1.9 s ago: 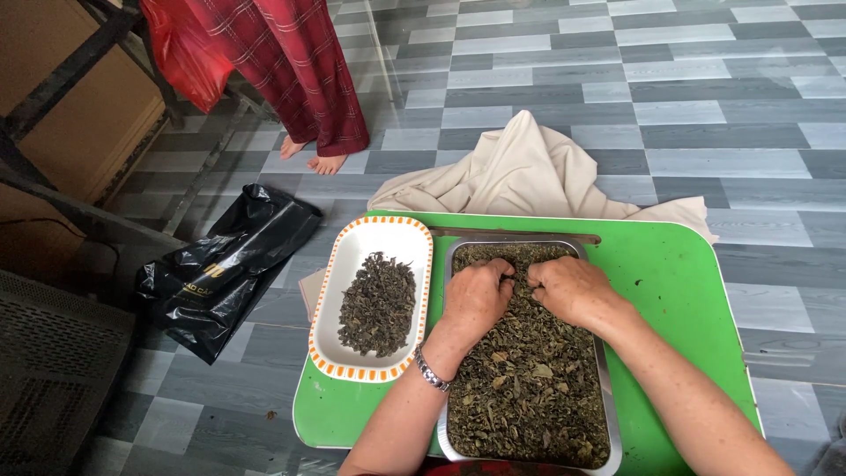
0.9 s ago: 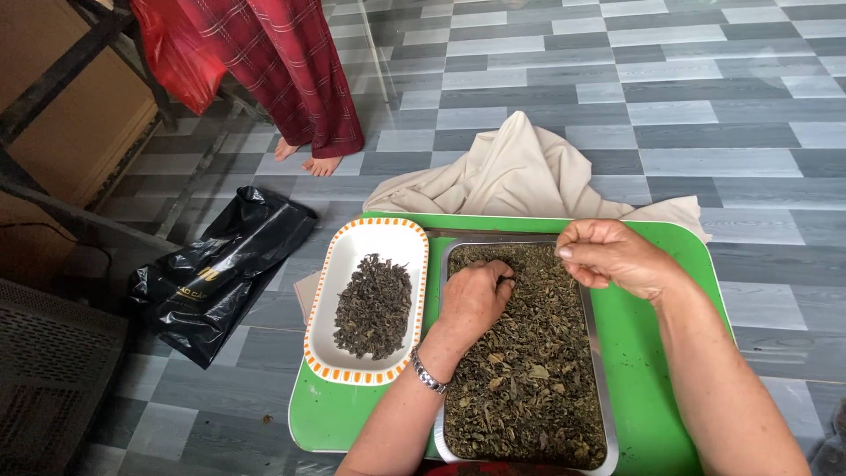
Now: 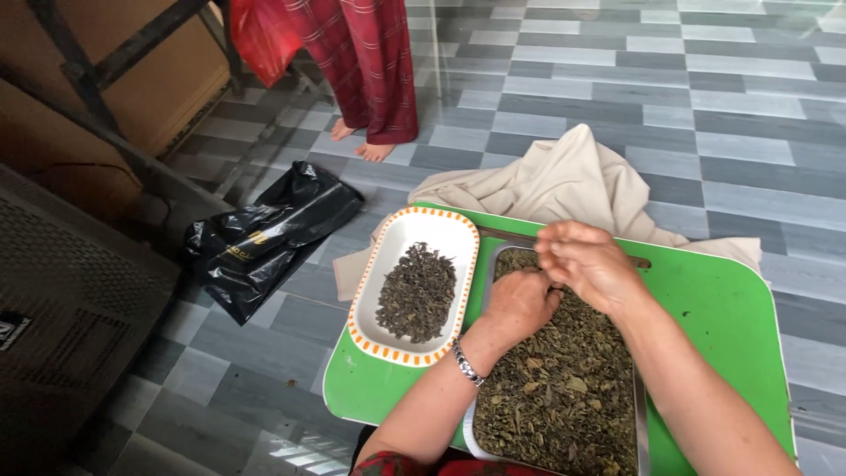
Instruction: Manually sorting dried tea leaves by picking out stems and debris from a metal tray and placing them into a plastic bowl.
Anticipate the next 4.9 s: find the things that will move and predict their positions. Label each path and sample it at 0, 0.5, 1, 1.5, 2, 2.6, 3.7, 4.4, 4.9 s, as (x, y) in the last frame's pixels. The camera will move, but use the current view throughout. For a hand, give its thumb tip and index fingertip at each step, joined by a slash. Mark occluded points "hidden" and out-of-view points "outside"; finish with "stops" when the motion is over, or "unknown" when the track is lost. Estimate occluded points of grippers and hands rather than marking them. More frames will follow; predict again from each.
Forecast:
left hand: (559, 293)/(551, 291) (557, 295)/(556, 285) (569, 295)/(575, 289) (576, 296)/(577, 293) (572, 293)/(573, 290) (556, 265)/(561, 261) (544, 265)/(545, 262) (546, 271)/(549, 266) (547, 272)/(549, 267)
right hand: (550, 247)/(542, 232) (493, 265)/(478, 256) (757, 303)/(754, 294) (695, 322)/(697, 307) (705, 314)/(703, 340) (618, 289)/(609, 291) (601, 279)/(590, 278) (594, 290)/(579, 286) (609, 288)/(583, 289)

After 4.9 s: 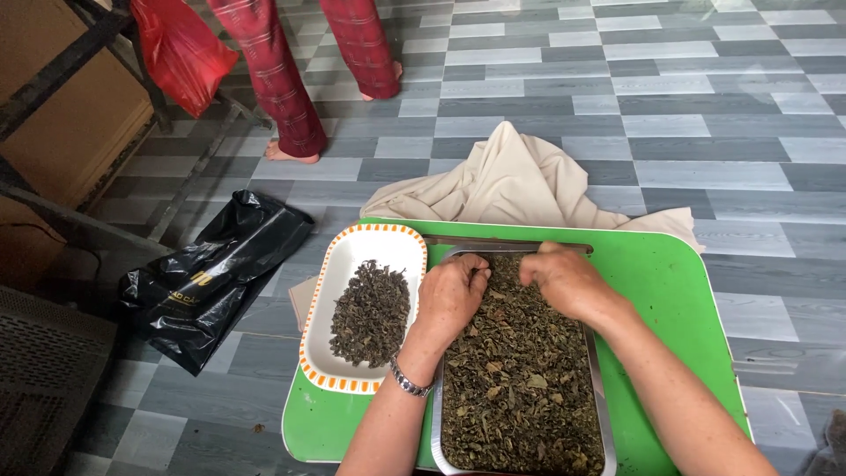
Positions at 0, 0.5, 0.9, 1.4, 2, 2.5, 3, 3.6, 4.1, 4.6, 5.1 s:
left hand: (485, 274)/(487, 268) (487, 275)/(488, 270) (488, 276)/(489, 271) (487, 278)/(489, 272) (490, 280)/(492, 277) (490, 281)/(492, 276) (511, 293)/(512, 281) (515, 303)/(516, 294) (487, 289)/(489, 286) stops
right hand: (545, 280)/(521, 284) (555, 286)/(522, 289) (549, 288)/(533, 293) (534, 302)/(523, 295) (531, 297)/(528, 302) (528, 273)/(517, 283) (533, 259)/(523, 265) (530, 258)/(526, 268) (524, 269)/(514, 275) (516, 303)/(518, 304) (526, 281)/(525, 291)

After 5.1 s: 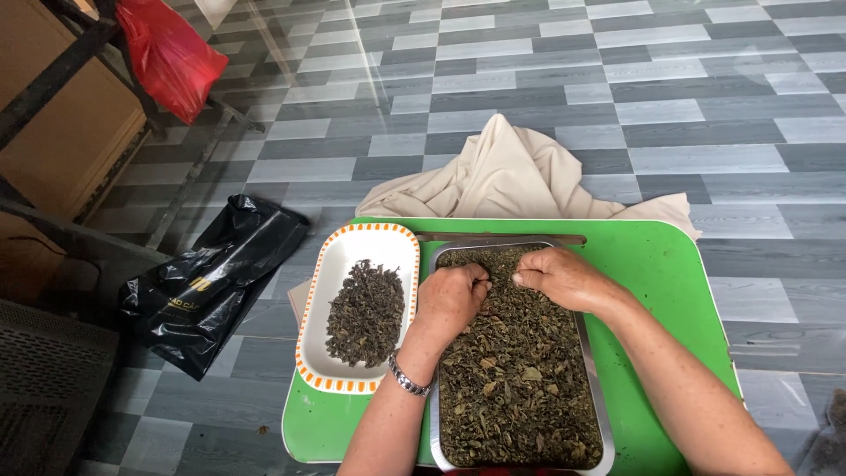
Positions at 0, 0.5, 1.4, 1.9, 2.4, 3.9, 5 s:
left hand: (483, 284)/(485, 280) (484, 285)/(486, 280) (485, 283)/(486, 278) (476, 269)/(478, 264) (480, 273)/(482, 269) (481, 277)/(483, 273) (488, 286)/(492, 283)
right hand: (519, 274)/(518, 284) (538, 285)/(538, 291) (531, 287)/(524, 292) (493, 338)/(468, 318) (512, 292)/(505, 296) (504, 324)/(505, 330) (522, 267)/(510, 263)

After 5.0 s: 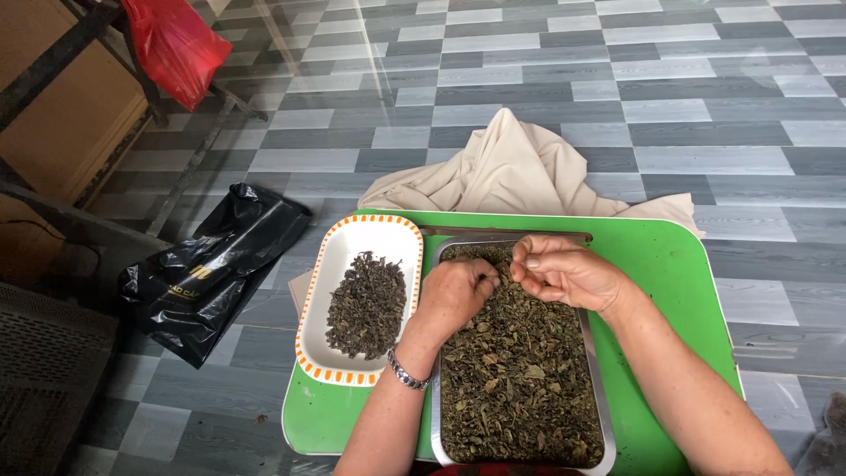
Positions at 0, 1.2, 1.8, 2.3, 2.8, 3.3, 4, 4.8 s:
left hand: (493, 281)/(497, 277) (494, 300)/(493, 302) (500, 269)/(502, 280) (480, 249)/(488, 253) (472, 252)/(478, 246) (476, 249)/(483, 243) (504, 267)/(512, 263) (511, 289)/(510, 277)
right hand: (528, 262)/(516, 258) (514, 266)/(510, 271) (522, 258)/(522, 264) (515, 281)/(510, 280) (502, 290)/(495, 288) (512, 265)/(505, 275) (537, 252)/(529, 246) (538, 264)/(541, 280)

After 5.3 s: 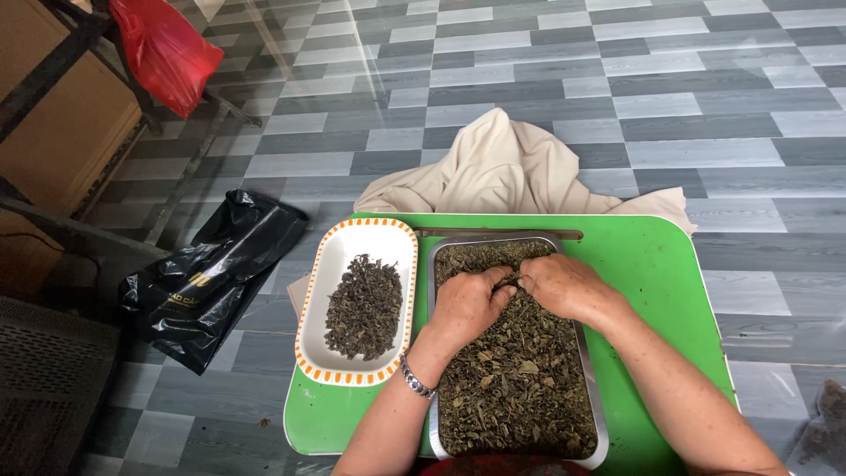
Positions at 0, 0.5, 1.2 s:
left hand: (510, 288)/(510, 269) (513, 292)/(512, 274) (494, 292)/(489, 294)
right hand: (523, 278)/(516, 265) (518, 283)/(511, 273) (510, 299)/(520, 305)

